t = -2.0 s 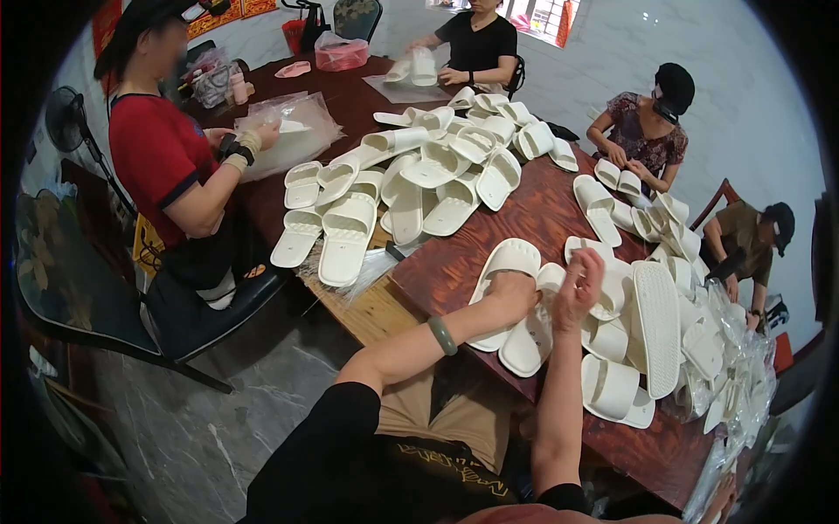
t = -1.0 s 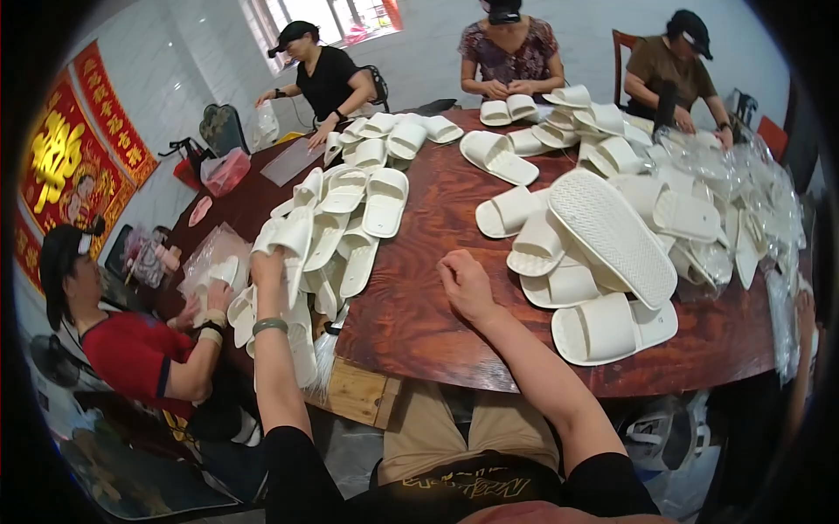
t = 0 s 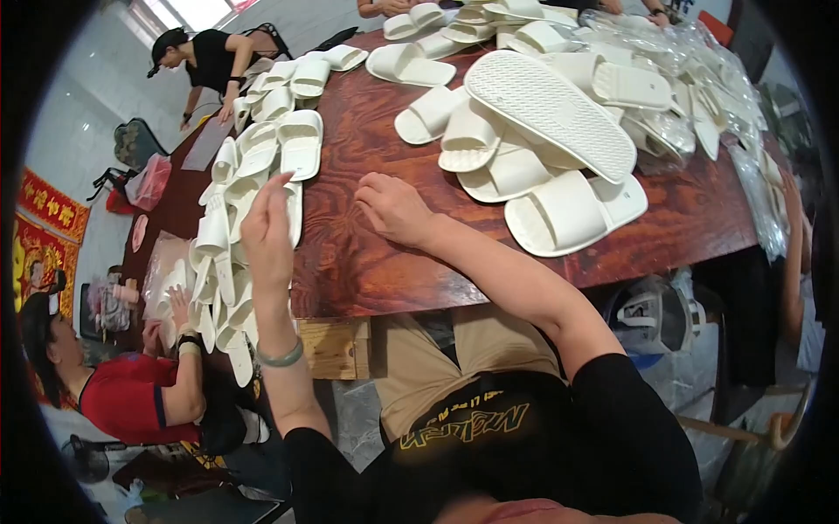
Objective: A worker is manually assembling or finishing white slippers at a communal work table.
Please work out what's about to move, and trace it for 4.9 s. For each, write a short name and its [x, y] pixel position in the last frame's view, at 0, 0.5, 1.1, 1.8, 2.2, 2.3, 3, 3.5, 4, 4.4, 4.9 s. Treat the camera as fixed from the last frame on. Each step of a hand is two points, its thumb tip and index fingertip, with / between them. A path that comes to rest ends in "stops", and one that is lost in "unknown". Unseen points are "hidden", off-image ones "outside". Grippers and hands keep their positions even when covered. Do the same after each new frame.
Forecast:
white slipper: [551, 114] [551, 114] [500, 122] [311, 258] [335, 251] [340, 255] [323, 270] stops
white slipper: [613, 83] [605, 72] [533, 13] [403, 221] [417, 207] [403, 221] [386, 225] stops
left hand: [272, 189]/[284, 181] [515, 173]/[520, 183] [497, 151]/[506, 149] [298, 265]/[311, 260] [326, 265]/[329, 248] [337, 265]/[339, 250] [341, 264]/[327, 239] [383, 316]/[407, 320] [357, 246]/[378, 240] [365, 223]/[381, 218] [347, 243]/[359, 239]
right hand: [362, 202]/[363, 198] [584, 64]/[597, 78] [583, 40]/[567, 38] [433, 234]/[416, 217] [408, 179]/[389, 162] [406, 189]/[387, 172] [372, 270]/[365, 260] [363, 248]/[368, 244] [395, 290]/[354, 285] [394, 297]/[368, 294] [389, 277]/[378, 269]

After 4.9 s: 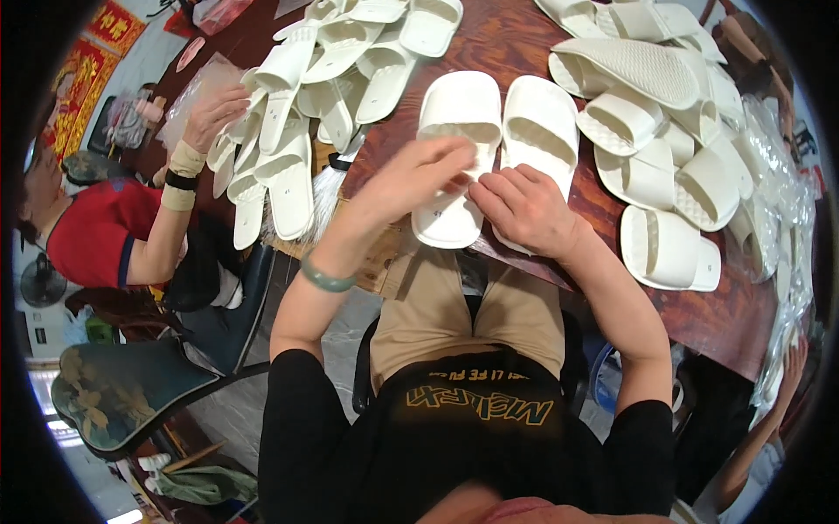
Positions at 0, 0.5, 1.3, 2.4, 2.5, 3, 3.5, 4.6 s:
thin clear plastic tie: [469, 181] [473, 181] [525, 77] hidden hidden hidden hidden [499, 63]
left hand: [462, 147]/[470, 149] [481, 65]/[465, 78] [520, 79]/[519, 85] [511, 78]/[511, 85] [511, 78]/[511, 85] [512, 78]/[512, 86] [518, 75]/[519, 85] [497, 47]/[505, 52]
right hand: [488, 208]/[483, 193] [480, 189]/[488, 184] [545, 209]/[549, 199] [589, 219]/[565, 224] [583, 218]/[563, 228] [547, 183]/[545, 218] [551, 140]/[561, 156] [510, 76]/[505, 71]

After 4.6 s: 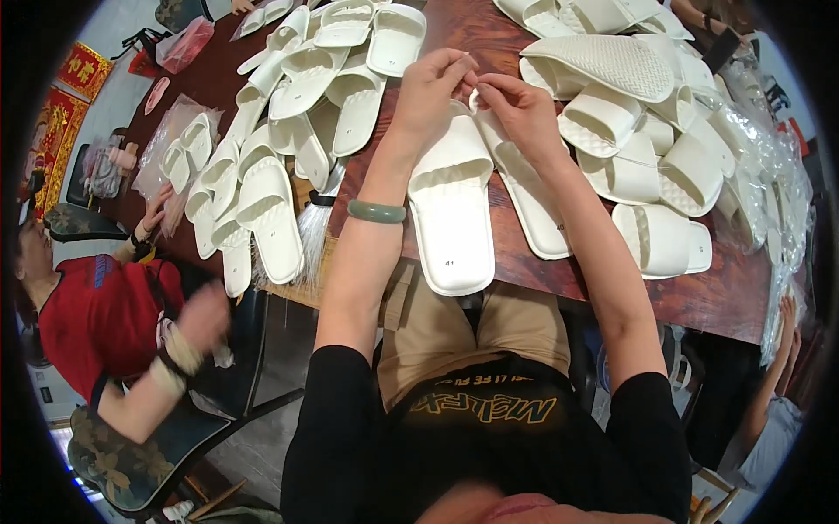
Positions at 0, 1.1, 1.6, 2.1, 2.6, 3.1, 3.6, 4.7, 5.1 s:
thin clear plastic tie: [475, 76] [494, 79] [494, 79] [492, 77] [494, 77] [488, 79] [501, 79] [505, 82] [498, 83]
left hand: [471, 60]/[479, 64] [472, 68]/[481, 65] [476, 73]/[484, 68] [475, 73]/[479, 69] [476, 72]/[480, 69] [475, 74]/[478, 70] [491, 77]/[494, 78] [494, 78]/[496, 79] [488, 81]/[492, 80]
right hand: [487, 88]/[480, 83] [501, 83]/[499, 80] [500, 84]/[498, 81] [502, 82]/[500, 83] [502, 82]/[501, 84] [499, 82]/[495, 84] [511, 85]/[510, 81] [510, 87]/[509, 83] [506, 87]/[504, 86]

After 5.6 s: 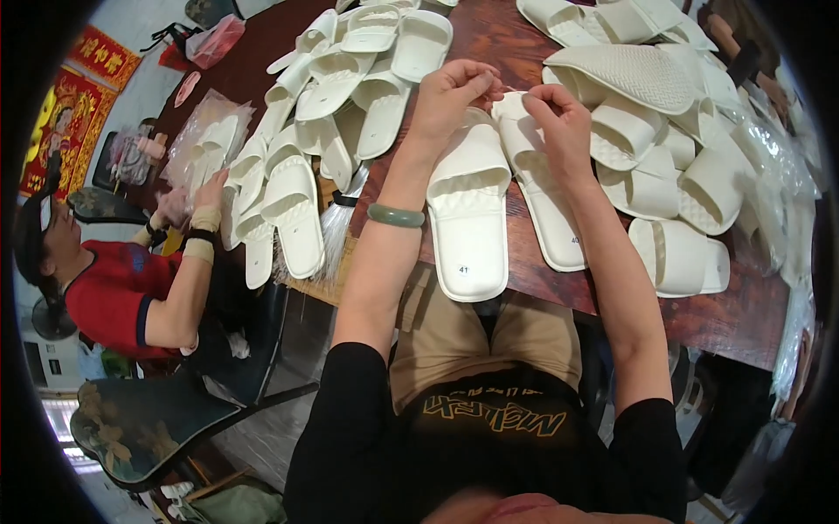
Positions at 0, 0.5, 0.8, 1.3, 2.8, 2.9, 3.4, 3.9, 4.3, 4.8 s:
white slipper: [468, 210] [468, 210] [468, 210] [463, 182] [257, 151] stops
white slipper: [540, 183] [540, 183] [540, 183] [535, 182] [280, 153] stops
white slipper: [621, 77] [621, 77] [621, 77] [621, 77] [621, 77] [621, 77] [555, 71] [598, 101] [595, 70] [597, 17]
white slipper: hidden [707, 89] [707, 89] [707, 89] [707, 89] [707, 89] [707, 89] [707, 89] [731, 103] [703, 117]
left hand: [491, 78]/[498, 74] [58, 257]/[44, 237] [453, 267]/[451, 265] [518, 156]/[490, 168] [317, 294]/[340, 273] [359, 328]/[377, 312] [428, 351]/[444, 341] [578, 135]/[534, 110] [577, 105]/[538, 78] [572, 41]/[544, 35]
right hand: [523, 98]/[522, 97] [540, 85]/[542, 78] [536, 86]/[537, 83] [547, 82]/[543, 81] [506, 113]/[511, 98] [541, 69]/[556, 49] [582, 96]/[575, 78] [668, 114]/[663, 72] [672, 83]/[667, 65] [676, 51]/[675, 44]

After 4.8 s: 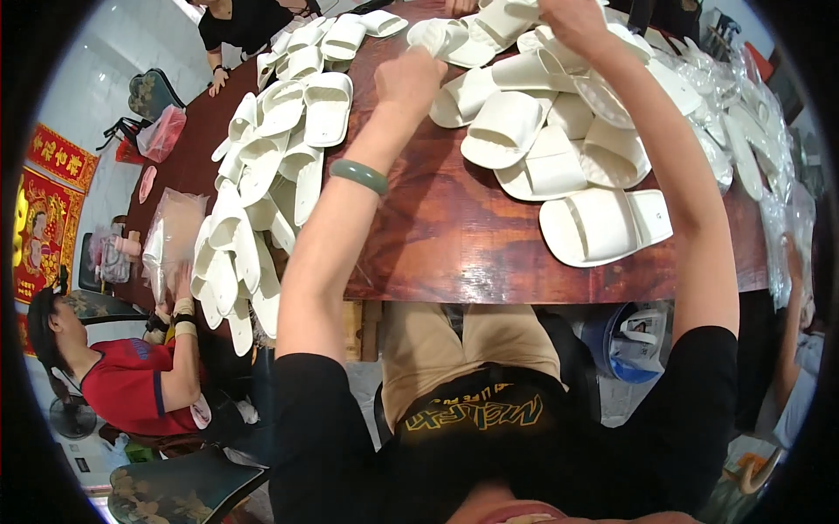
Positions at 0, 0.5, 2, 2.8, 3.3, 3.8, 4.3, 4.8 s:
white slipper: [433, 39] [432, 38] [361, 254] [376, 245] [347, 257] [342, 251] [360, 240] [360, 240]
white slipper: [590, 76] [512, 74] [447, 248] [460, 206] [530, 286] [469, 190] [449, 186] [449, 186]
left hand: [444, 61]/[419, 65] [409, 25]/[403, 25] [302, 193]/[313, 189] [352, 232]/[335, 199] [324, 243]/[306, 202] [319, 244]/[294, 207] [328, 238]/[316, 209] [334, 235]/[316, 209]
right hand: [551, 24]/[549, 17] [509, 71]/[518, 63] [421, 214]/[424, 211] [479, 171]/[450, 134] [491, 199]/[456, 169] [428, 229]/[400, 209] [469, 205]/[469, 183] [470, 159]/[449, 135]

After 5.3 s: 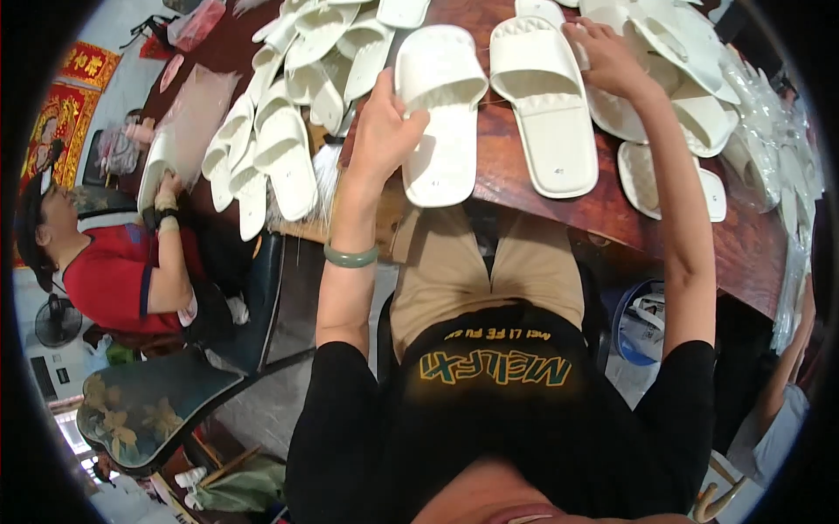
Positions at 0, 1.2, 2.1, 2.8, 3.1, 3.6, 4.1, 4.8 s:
thin clear plastic tie: hidden [456, 111] [479, 131] [483, 119] [479, 121] [477, 122] [492, 141] [488, 101]
left hand: [417, 109]/[393, 82] [455, 181]/[475, 186] [458, 89]/[474, 90] [444, 91]/[456, 89] [446, 131]/[450, 129] [399, 40]/[400, 49] [499, 25]/[499, 36] [497, 31]/[498, 37]
right hand: [587, 54]/[571, 20] [454, 98]/[465, 99] [497, 169]/[478, 154] [500, 152]/[488, 137] [500, 149]/[496, 141] [495, 145]/[493, 138] [504, 152]/[499, 149] [531, 124]/[530, 143]

